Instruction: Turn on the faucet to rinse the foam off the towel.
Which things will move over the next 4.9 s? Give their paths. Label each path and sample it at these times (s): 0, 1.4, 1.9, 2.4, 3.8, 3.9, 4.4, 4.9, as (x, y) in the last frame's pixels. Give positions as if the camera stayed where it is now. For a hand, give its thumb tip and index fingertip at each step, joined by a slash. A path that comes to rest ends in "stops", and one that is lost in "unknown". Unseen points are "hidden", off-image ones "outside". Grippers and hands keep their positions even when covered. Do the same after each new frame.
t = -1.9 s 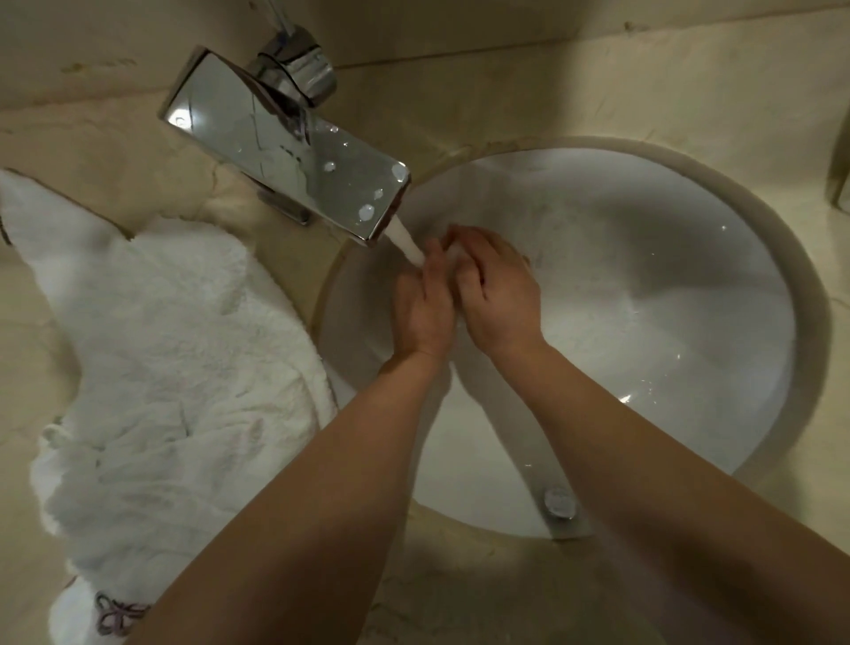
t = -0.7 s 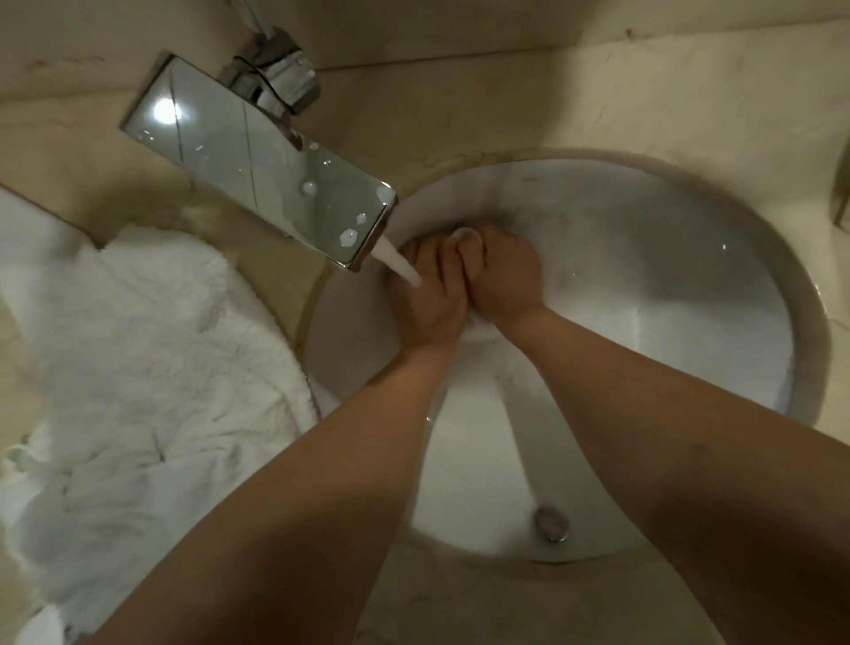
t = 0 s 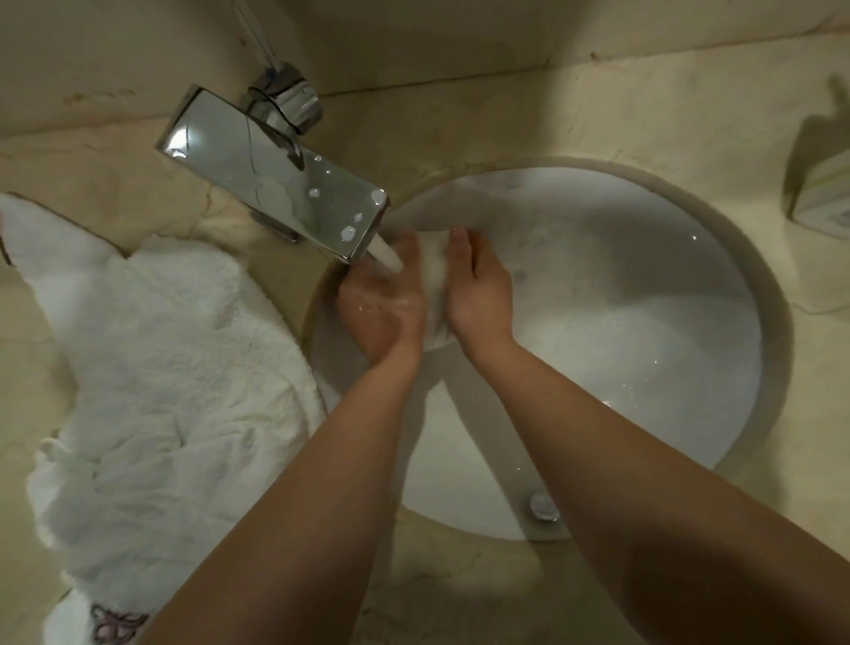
small wet white towel: (436, 286) (463, 250) (453, 259) (443, 284) (450, 249) (451, 250) (445, 257) (428, 273)
left hand: (404, 227)/(397, 244) (445, 260)/(446, 243) (444, 249)/(413, 285) (441, 249)/(413, 255) (435, 241)/(435, 258) (440, 241)/(439, 260) (431, 254)/(392, 291) (385, 263)/(391, 269)
right hand: (456, 234)/(443, 249) (467, 249)/(470, 254) (459, 244)/(479, 247) (464, 248)/(444, 249) (439, 249)/(455, 249) (444, 251)/(452, 256) (453, 251)/(470, 250) (435, 243)/(441, 230)

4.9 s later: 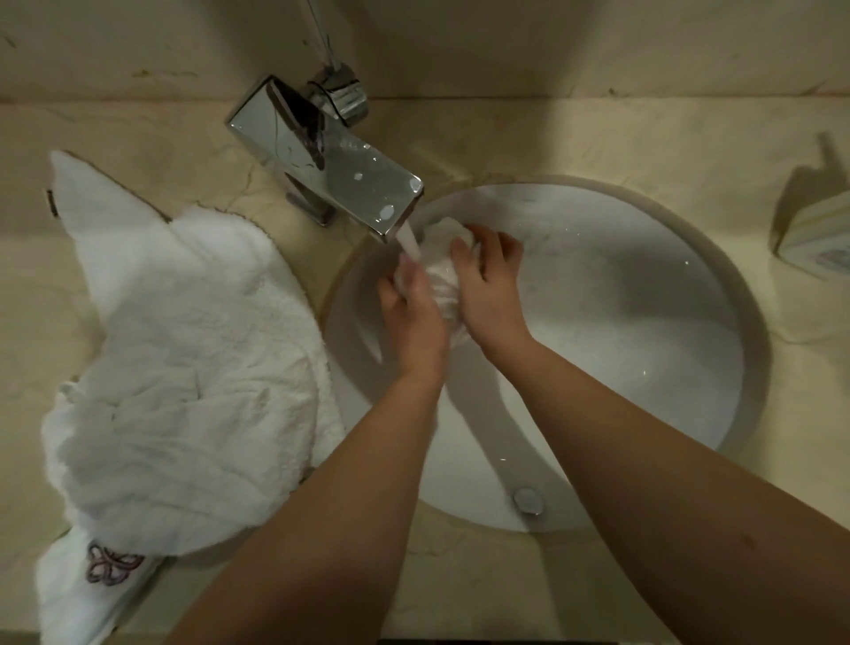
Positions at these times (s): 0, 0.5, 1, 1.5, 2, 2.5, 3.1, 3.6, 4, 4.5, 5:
small wet white towel: (442, 270) (450, 279) (453, 260) (460, 249) (459, 252) (462, 293) (454, 282) (463, 262) (467, 255) (462, 261) (450, 276)
left hand: (404, 255)/(408, 263) (430, 255)/(422, 261) (437, 255)/(441, 255) (445, 248)/(445, 250) (439, 242)/(424, 252) (435, 251)/(429, 266) (453, 255)/(457, 264) (446, 254)/(455, 252) (445, 238)/(451, 251) (450, 249)/(420, 270) (447, 249)/(431, 253)
right hand: (452, 242)/(458, 232) (466, 256)/(468, 249) (446, 255)/(449, 255) (453, 262)/(457, 268) (455, 248)/(479, 250) (475, 250)/(485, 241) (475, 261)/(463, 248) (461, 261)/(468, 249) (450, 253)/(464, 251) (463, 254)/(488, 253) (459, 261)/(465, 246)

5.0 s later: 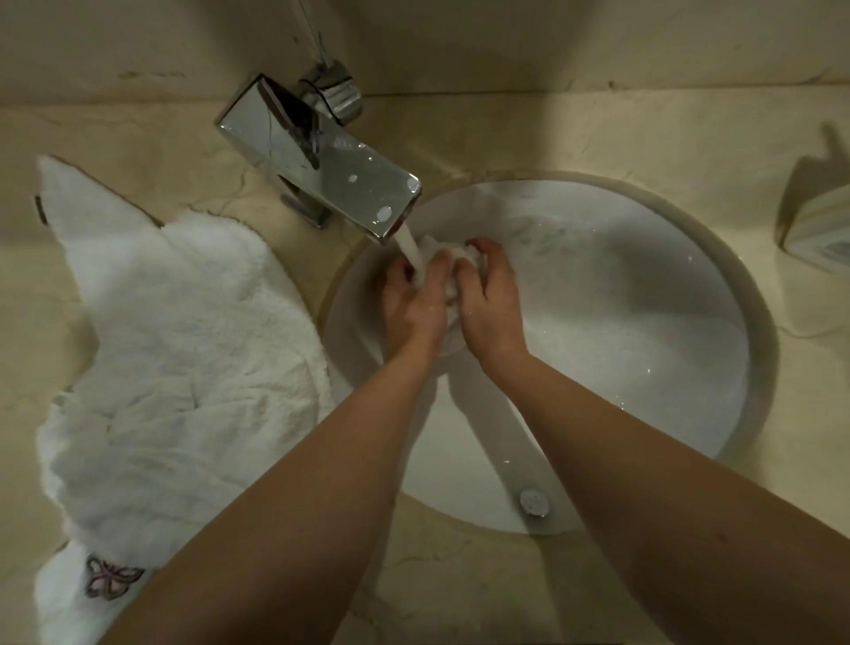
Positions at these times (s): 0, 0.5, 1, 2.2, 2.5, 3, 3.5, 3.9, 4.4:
small wet white towel: (450, 275) (441, 271) (459, 262) (469, 279) (460, 277) (453, 282) (460, 263) (462, 251) (458, 261)
left hand: (447, 248)/(430, 252) (426, 251)/(417, 263) (442, 258)/(441, 247) (456, 216)/(438, 239) (447, 237)/(417, 238) (431, 251)/(443, 264) (440, 256)/(446, 260) (436, 243)/(442, 259) (443, 249)/(397, 275)
right hand: (459, 260)/(464, 245) (452, 261)/(461, 243) (460, 258)/(465, 247) (476, 261)/(481, 257) (475, 262)/(480, 267) (454, 266)/(446, 263) (461, 257)/(457, 268) (448, 246)/(455, 259) (462, 252)/(473, 262)

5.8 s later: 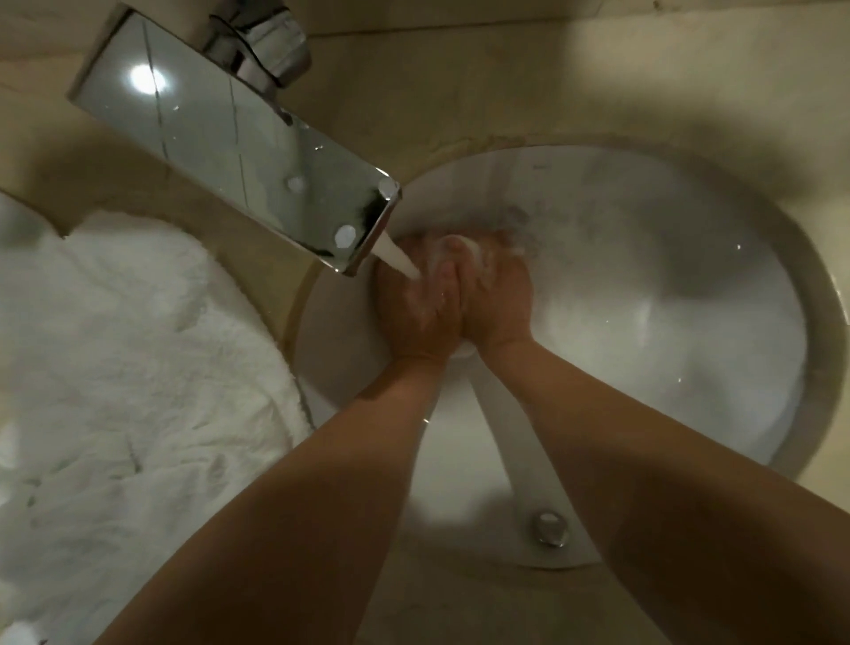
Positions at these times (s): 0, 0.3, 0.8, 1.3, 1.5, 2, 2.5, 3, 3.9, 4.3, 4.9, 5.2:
small wet white towel: (456, 253) (451, 233) (440, 249) (450, 287) (451, 266) (454, 282) (473, 242) (480, 220) (445, 270) (438, 290) (455, 248) (462, 237)
left hand: (431, 244)/(424, 243) (437, 237)/(435, 243) (446, 238)/(405, 255) (392, 253)/(408, 259) (410, 228)/(397, 232) (418, 229)/(445, 239) (438, 236)/(439, 231) (457, 238)/(453, 216) (427, 246)/(403, 249) (401, 267)/(409, 256) (434, 240)/(440, 255) (425, 223)/(434, 244)
right hand: (444, 246)/(450, 250) (439, 239)/(452, 246) (462, 221)/(470, 227) (468, 231)/(468, 245) (476, 233)/(476, 222) (437, 241)/(448, 233) (470, 225)/(472, 230) (482, 205)/(474, 219) (475, 223)/(467, 246) (444, 268)/(443, 241) (452, 253)/(473, 245) (448, 248)/(462, 232)

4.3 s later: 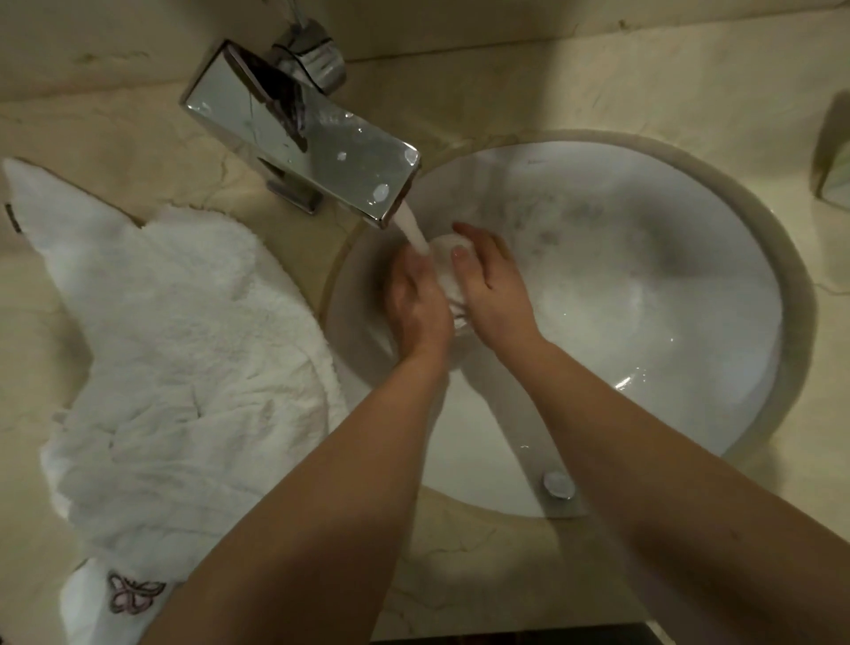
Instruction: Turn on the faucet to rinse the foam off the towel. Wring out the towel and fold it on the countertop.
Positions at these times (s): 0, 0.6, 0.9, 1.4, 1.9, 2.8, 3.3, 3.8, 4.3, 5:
small wet white towel: (449, 273) (463, 238) (468, 229) (458, 228) (463, 252) (471, 255) (468, 221) (475, 249) (457, 285) (399, 260)
left hand: (416, 250)/(422, 246) (444, 229)/(450, 244) (436, 215)/(444, 235) (441, 221)/(411, 254) (431, 196)/(412, 209) (447, 241)/(443, 226) (463, 233)/(459, 238) (454, 224)/(458, 245) (460, 216)/(455, 252) (367, 236)/(344, 240)
right hand: (454, 249)/(452, 231) (460, 243)/(478, 238) (456, 240)/(468, 226) (471, 217)/(472, 240) (481, 201)/(473, 231) (467, 235)/(467, 247) (470, 234)/(469, 251) (473, 239)/(504, 230) (466, 225)/(484, 202) (420, 108)/(408, 128)

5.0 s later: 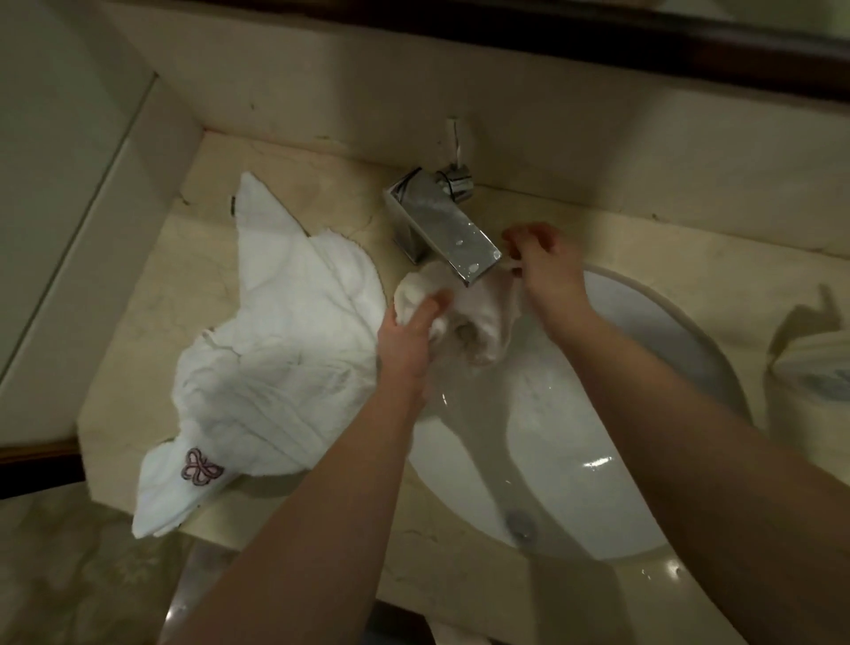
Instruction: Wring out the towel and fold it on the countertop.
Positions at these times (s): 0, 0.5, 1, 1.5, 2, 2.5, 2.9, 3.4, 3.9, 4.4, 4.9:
small wet white towel: (465, 311) (450, 304) (435, 310) (430, 334) (535, 326) (627, 299) (649, 281) (728, 362) (825, 393) (846, 434) outside
left hand: (453, 289)/(433, 288) (435, 295)/(419, 282) (425, 300)/(410, 286) (420, 325)/(411, 310) (518, 301)/(508, 295) (639, 235)/(577, 204) (545, 198)/(520, 177) (695, 342)/(605, 307) outside/(837, 169) unknown
right hand: (509, 231)/(499, 238) (480, 181)/(462, 153) (474, 160)/(444, 142) (513, 285)/(506, 277) (627, 330)/(611, 291) (790, 229)/(736, 284) outside/(796, 195) outside outside outside outside

